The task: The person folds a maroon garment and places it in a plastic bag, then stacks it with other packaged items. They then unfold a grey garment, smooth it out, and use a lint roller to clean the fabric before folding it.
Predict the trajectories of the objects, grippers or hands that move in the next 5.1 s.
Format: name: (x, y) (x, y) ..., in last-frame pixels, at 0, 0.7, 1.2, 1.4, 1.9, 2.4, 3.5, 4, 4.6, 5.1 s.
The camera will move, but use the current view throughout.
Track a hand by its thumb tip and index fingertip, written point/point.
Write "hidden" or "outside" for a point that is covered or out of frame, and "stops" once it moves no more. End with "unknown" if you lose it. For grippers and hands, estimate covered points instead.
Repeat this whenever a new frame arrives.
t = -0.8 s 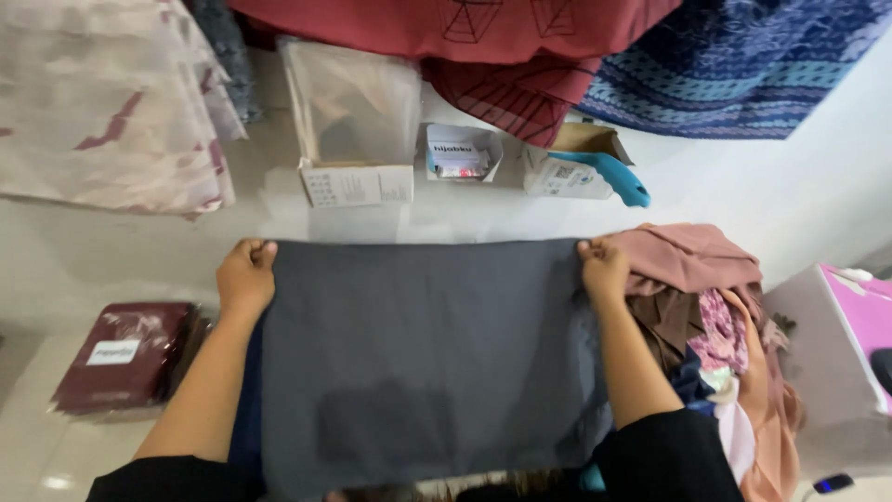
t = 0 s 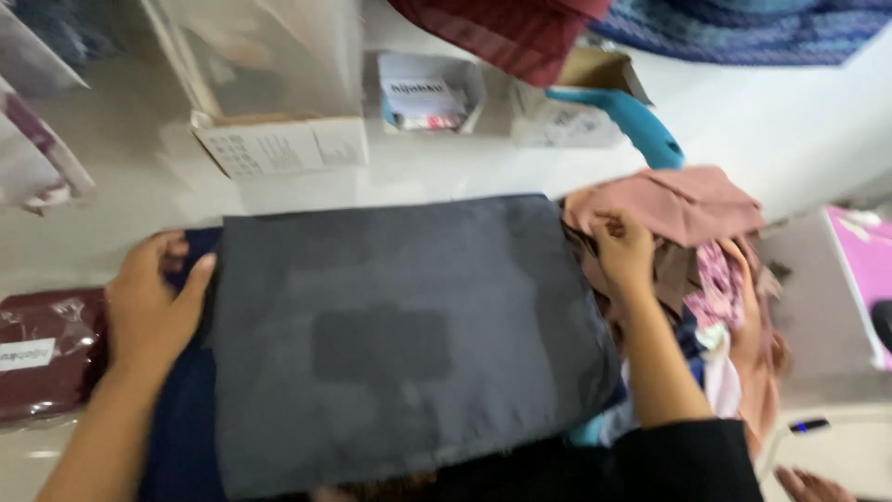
grey garment: (407, 342) (414, 333) (419, 312) (423, 332) (415, 338) stops
blue lint roller: (613, 112) (613, 112) (613, 112) (613, 112) (613, 112) (597, 96) (583, 414) (409, 357) (501, 289) (437, 267)
left hand: (210, 272)/(181, 242) (241, 492)/(248, 468) (181, 462)/(215, 439) (214, 494)/(245, 470) (255, 462)/(256, 432) (280, 397)/(262, 354) (291, 393)/(281, 351) (293, 392)/(282, 352) (304, 337)/(289, 299) (311, 337)/(295, 301)
right hand: (595, 229)/(597, 220) (619, 412)/(607, 400) (650, 387)/(647, 383) (644, 413)/(638, 411) (690, 351)/(695, 340) (607, 107)/(622, 90) (642, 444)/(600, 406) (484, 374)/(431, 347) (561, 293)/(515, 273) (493, 267)/(453, 247)

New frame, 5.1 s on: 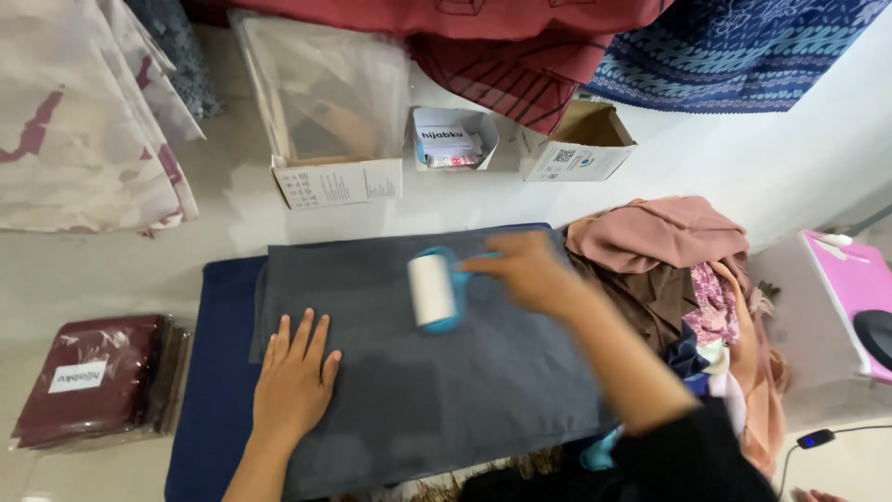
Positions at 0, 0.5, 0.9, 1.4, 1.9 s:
blue lint roller: (454, 283) (538, 250) (622, 259) (642, 117) (639, 153)
left hand: (336, 353)/(320, 319) (335, 355)/(318, 320) (336, 357)/(320, 321) (303, 374)/(288, 338) (292, 498)/(282, 455)
right hand: (506, 282)/(469, 264) (572, 250)/(545, 238) (678, 267)/(647, 244) (670, 152)/(669, 118) (693, 290)/(695, 254)

